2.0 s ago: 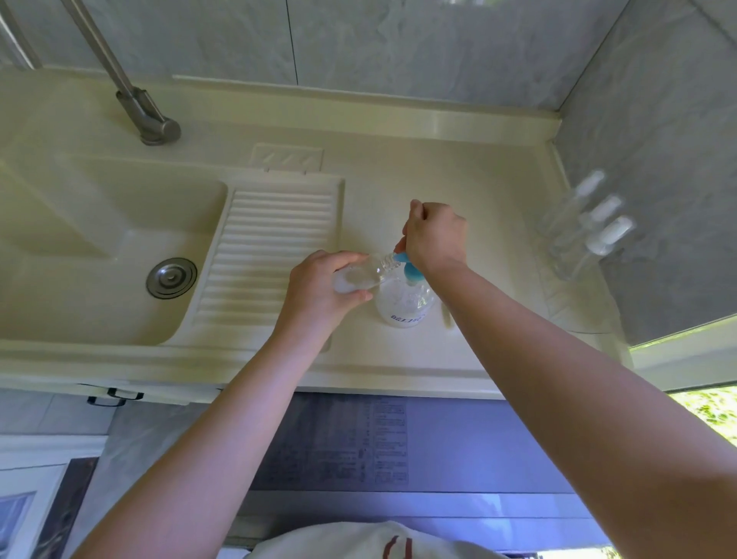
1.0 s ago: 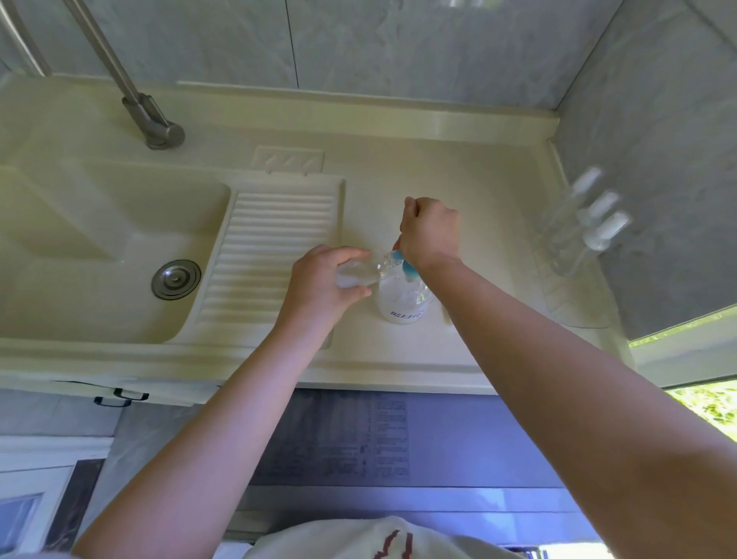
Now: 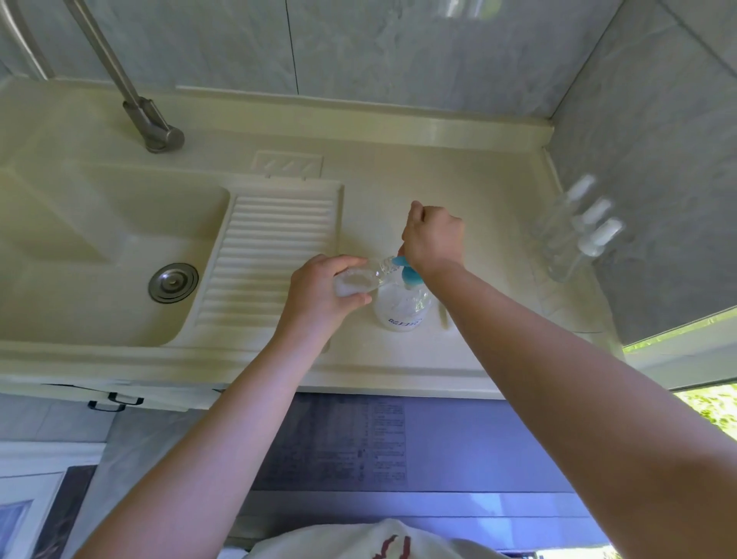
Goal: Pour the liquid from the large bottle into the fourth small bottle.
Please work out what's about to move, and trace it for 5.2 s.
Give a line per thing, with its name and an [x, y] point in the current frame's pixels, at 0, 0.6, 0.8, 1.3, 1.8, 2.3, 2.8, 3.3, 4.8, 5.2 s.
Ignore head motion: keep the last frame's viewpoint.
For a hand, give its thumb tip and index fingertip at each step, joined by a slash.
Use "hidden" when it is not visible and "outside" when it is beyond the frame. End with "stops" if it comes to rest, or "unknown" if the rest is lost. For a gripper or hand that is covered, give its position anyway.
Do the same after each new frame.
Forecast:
right hand: [421, 205]/[405, 236] [412, 206]/[399, 234] [414, 212]/[402, 237] [413, 213]/[404, 239] [412, 212]/[407, 236] [412, 208]/[407, 235] [409, 215]/[403, 238] [406, 210]/[402, 236] [425, 226]/[415, 238] [416, 206]/[418, 230]

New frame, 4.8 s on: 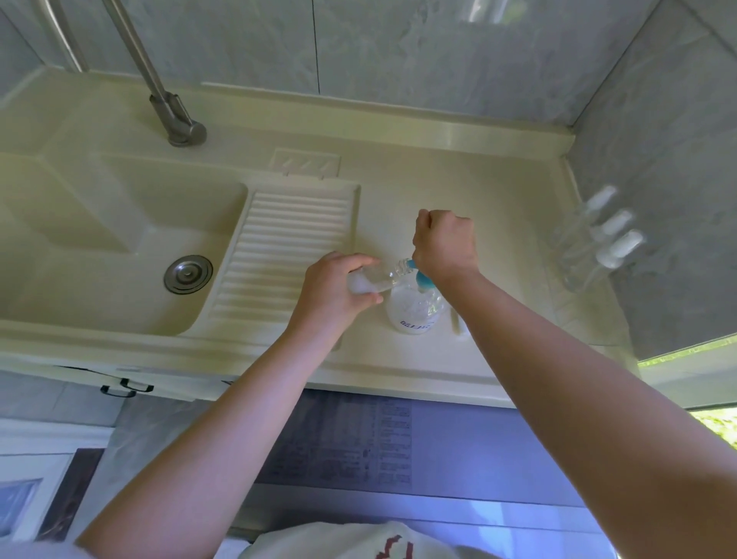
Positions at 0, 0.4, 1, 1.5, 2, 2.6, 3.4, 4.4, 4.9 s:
right hand: [440, 230]/[430, 242] [433, 210]/[434, 234] [425, 214]/[423, 237] [425, 212]/[422, 236] [426, 216]/[419, 240] [430, 205]/[421, 236] [422, 204]/[415, 235] [422, 208]/[416, 238] [427, 207]/[419, 237]

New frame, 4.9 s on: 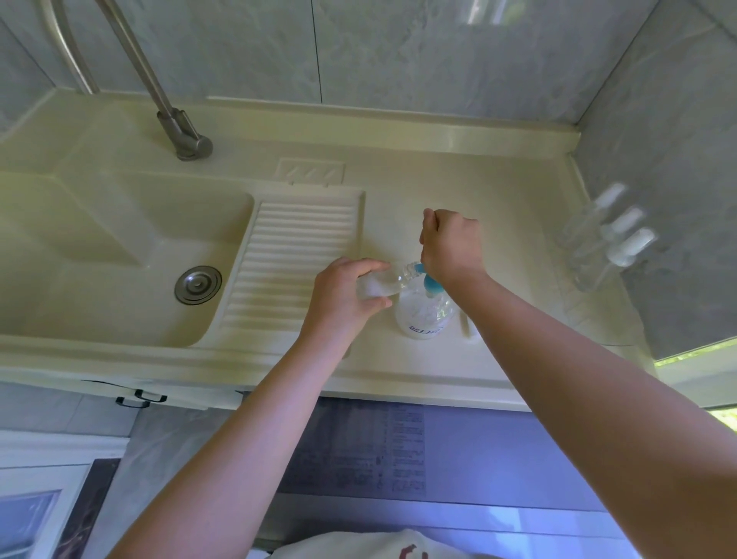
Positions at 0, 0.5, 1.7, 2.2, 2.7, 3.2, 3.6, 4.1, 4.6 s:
right hand: [433, 212]/[427, 241] [432, 210]/[427, 241] [435, 214]/[428, 241] [434, 213]/[427, 242] [448, 222]/[429, 244] [453, 212]/[434, 237] [448, 224]/[429, 251] [448, 235]/[431, 258] [445, 228]/[435, 257]

